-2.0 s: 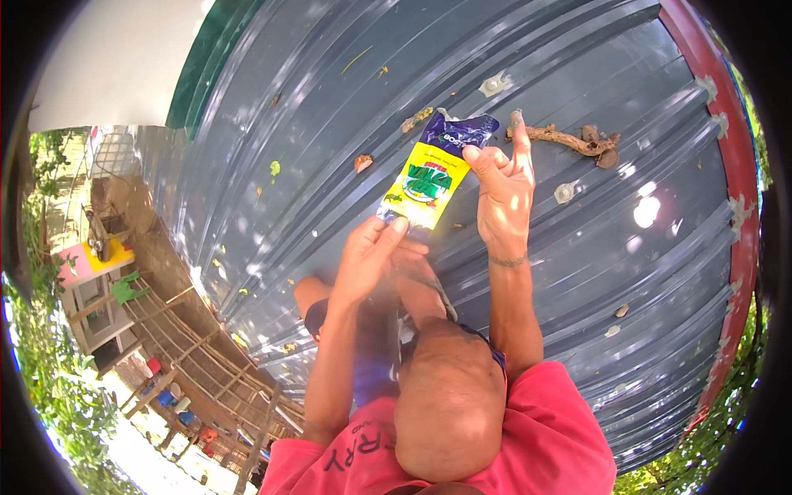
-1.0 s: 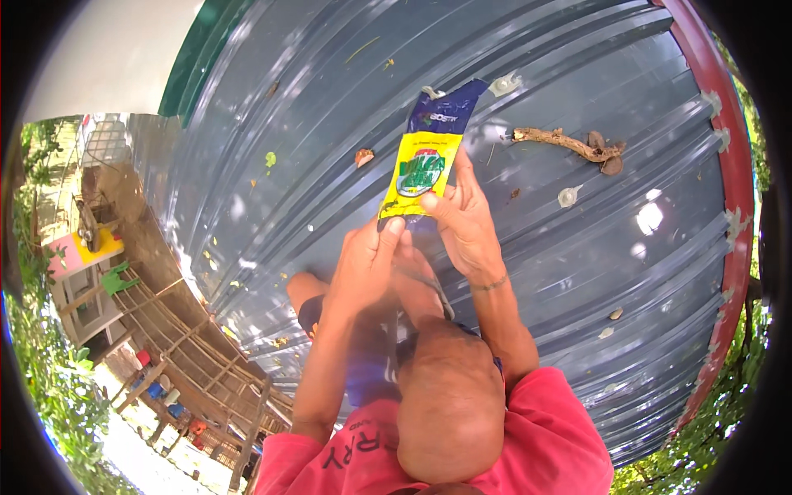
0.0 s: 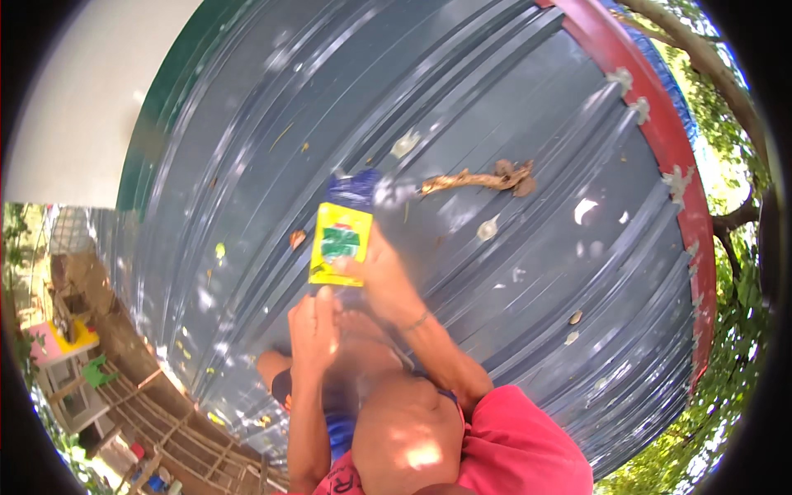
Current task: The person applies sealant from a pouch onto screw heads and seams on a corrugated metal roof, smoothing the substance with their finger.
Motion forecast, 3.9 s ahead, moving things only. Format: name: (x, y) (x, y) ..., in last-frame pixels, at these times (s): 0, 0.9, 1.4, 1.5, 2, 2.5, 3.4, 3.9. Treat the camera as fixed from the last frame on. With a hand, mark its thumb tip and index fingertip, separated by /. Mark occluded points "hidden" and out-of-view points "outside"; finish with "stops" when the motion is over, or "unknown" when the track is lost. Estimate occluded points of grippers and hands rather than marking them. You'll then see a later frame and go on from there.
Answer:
yellow and blue sealant pouch: (343, 233) (354, 246) (357, 221) (369, 224) (373, 250) (344, 258) (332, 264) (332, 248)
left hand: (325, 291)/(337, 309) (347, 311)/(342, 319) (326, 275)/(337, 270) (331, 277)/(336, 268) (338, 313)/(335, 318) (323, 305)/(337, 305) (315, 308)/(328, 306) (321, 291)/(324, 282)
right hand: (333, 262)/(338, 223) (365, 247)/(408, 195) (325, 280)/(324, 253) (340, 273)/(331, 254) (348, 256)/(355, 213) (328, 247)/(348, 191) (333, 260)/(374, 193) (330, 277)/(358, 207)

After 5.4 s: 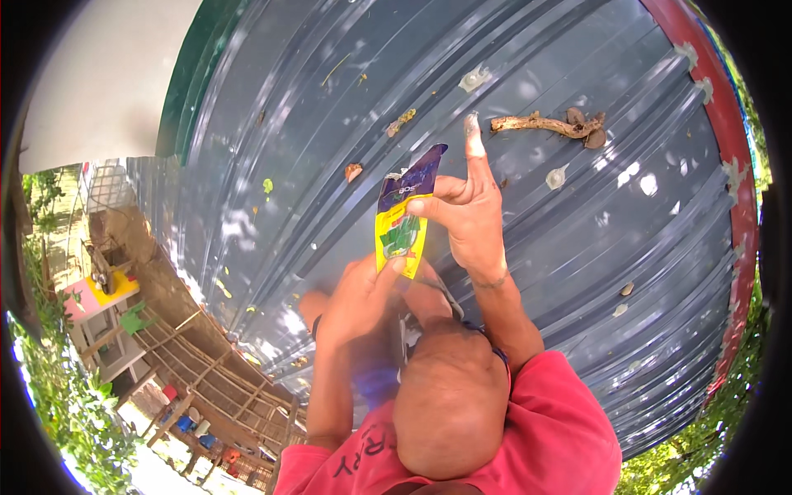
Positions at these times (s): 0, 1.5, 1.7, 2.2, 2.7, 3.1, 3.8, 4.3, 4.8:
yellow and blue sealant pouch: (402, 219) (379, 202) (373, 190) (391, 231) (369, 233) (376, 228) (381, 227) (385, 234) (384, 233)
left hand: (404, 258)/(410, 267) (389, 247)/(396, 242) (380, 231)/(395, 238) (389, 278)/(391, 269) (370, 241)/(385, 244) (365, 226)/(369, 223) (362, 222)/(364, 208) (366, 222)/(372, 219) (367, 222)/(370, 223)
right hand: (414, 202)/(469, 129) (372, 208)/(408, 139) (370, 221)/(403, 153) (402, 201)/(439, 128) (389, 222)/(409, 139) (388, 221)/(405, 151) (392, 226)/(390, 171) (407, 224)/(390, 185) (400, 224)/(382, 198)

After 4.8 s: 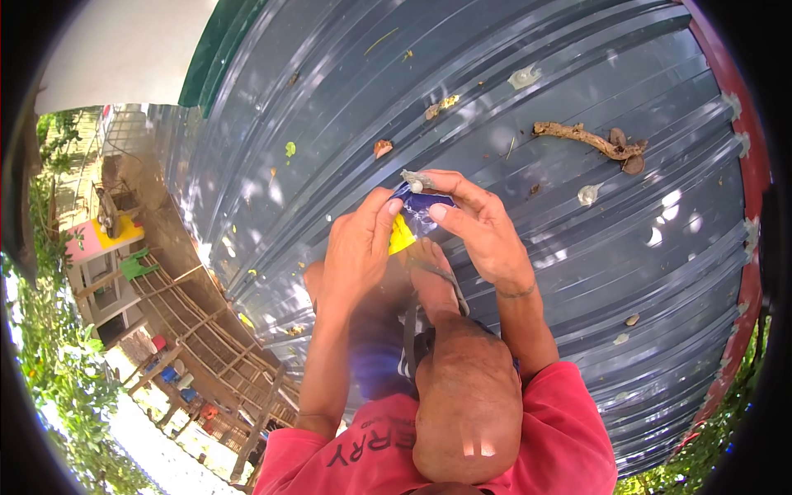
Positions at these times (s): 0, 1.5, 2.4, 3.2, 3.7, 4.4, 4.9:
yellow and blue sealant pouch: (412, 217) (402, 183) (381, 201) (374, 218) (368, 225) stops
left hand: (396, 201)/(399, 203) (384, 174)/(391, 174) (366, 192)/(376, 192) (360, 209)/(368, 210) (354, 216)/(362, 219) (351, 222)/(358, 223) (352, 223)/(360, 224)
right hand: (433, 210)/(416, 180) outside outside outside outside outside outside

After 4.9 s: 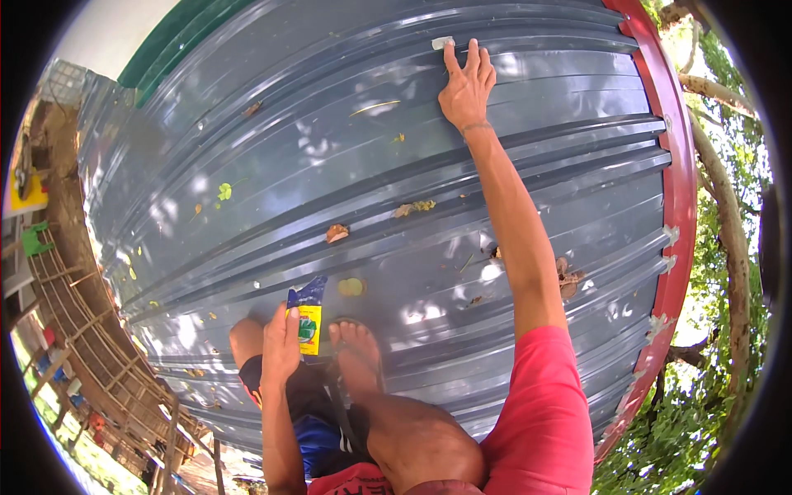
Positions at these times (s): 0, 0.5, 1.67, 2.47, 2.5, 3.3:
yellow and blue sealant pouch: (308, 318) (307, 318) (298, 322) (294, 322) (294, 322) (274, 311)
left hand: (294, 311)/(299, 308) (293, 310)/(299, 310) (286, 313)/(290, 315) (280, 314)/(287, 317) (280, 315)/(287, 317) (257, 307)/(264, 297)
right hand: (453, 76)/(447, 44) (469, 74)/(451, 45) (445, 82)/(441, 50) (442, 78)/(438, 47) (441, 78)/(437, 48) (351, 150)/(305, 107)

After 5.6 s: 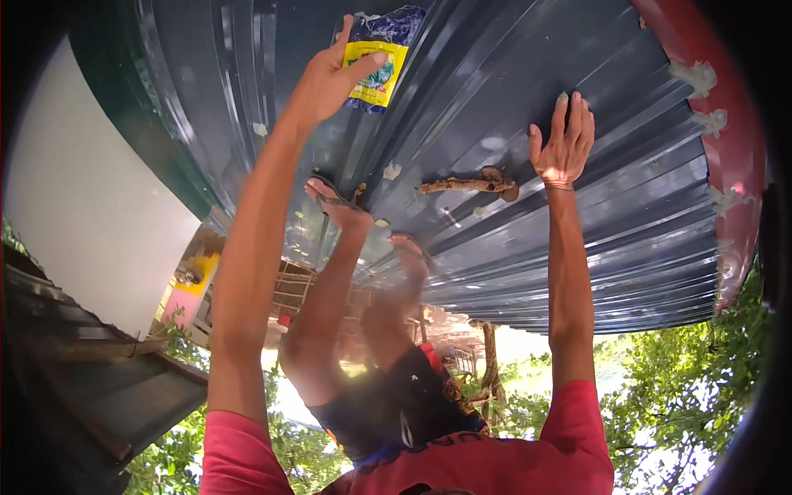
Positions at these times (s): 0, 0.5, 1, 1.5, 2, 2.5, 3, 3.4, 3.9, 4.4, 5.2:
yellow and blue sealant pouch: (376, 61) (358, 71) (366, 81) (359, 69) (266, 27) (336, 76) (284, 110) (290, 135) (290, 134) (301, 138) (252, 166)
left hand: (387, 54)/(381, 52) (366, 68)/(371, 69) (366, 77)/(376, 67) (357, 70)/(366, 62) (273, 37)/(289, 30) (334, 89)/(351, 80) (283, 123)/(298, 102) (284, 156)/(296, 128) (280, 150)/(293, 123) (292, 156)/(299, 137) (232, 156)/(241, 138)
right hand: (536, 121)/(562, 95) (540, 124)/(566, 102) (542, 128)/(571, 106) (553, 127)/(589, 107) (555, 124)/(586, 105) (564, 118)/(603, 104) (281, 121)/outside (284, 104)/outside (251, 137)/(311, 18) (257, 119)/outside (258, 121)/(241, 113)

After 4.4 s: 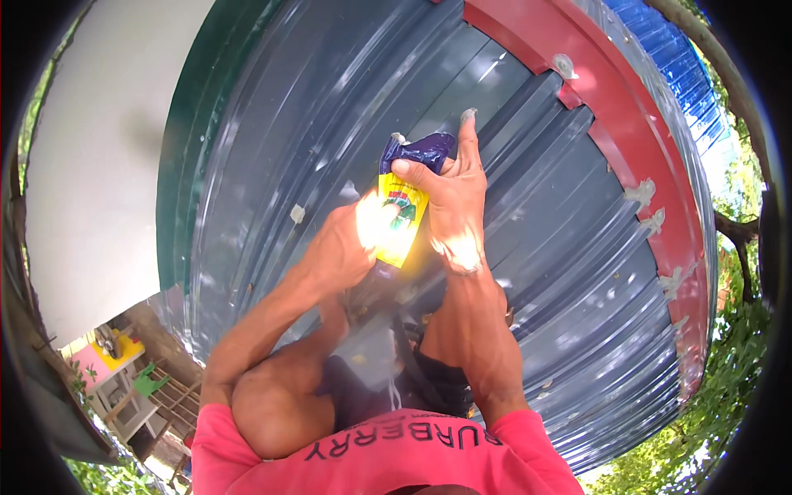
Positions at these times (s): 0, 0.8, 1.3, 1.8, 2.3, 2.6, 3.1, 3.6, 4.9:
yellow and blue sealant pouch: (403, 203) (350, 206) (354, 205) (355, 202) (297, 236) (287, 240) (283, 248) (279, 249) (277, 255)
left hand: (390, 214)/(393, 205) (347, 184)/(349, 179) (350, 184)/(347, 177) (351, 185)/(347, 178) (289, 219)/(286, 210) (279, 228)/(281, 220) (274, 236)/(278, 227) (270, 238)/(274, 230) (267, 244)/(272, 236)
right hand: (402, 161)/(468, 122) (432, 152)/(385, 151) (416, 155)/(366, 163) (415, 154)/(368, 168) (618, 173)/(601, 147) (609, 140)/(607, 115) (591, 103)/(580, 78) (576, 110)/(569, 84) (558, 126)/(563, 95)

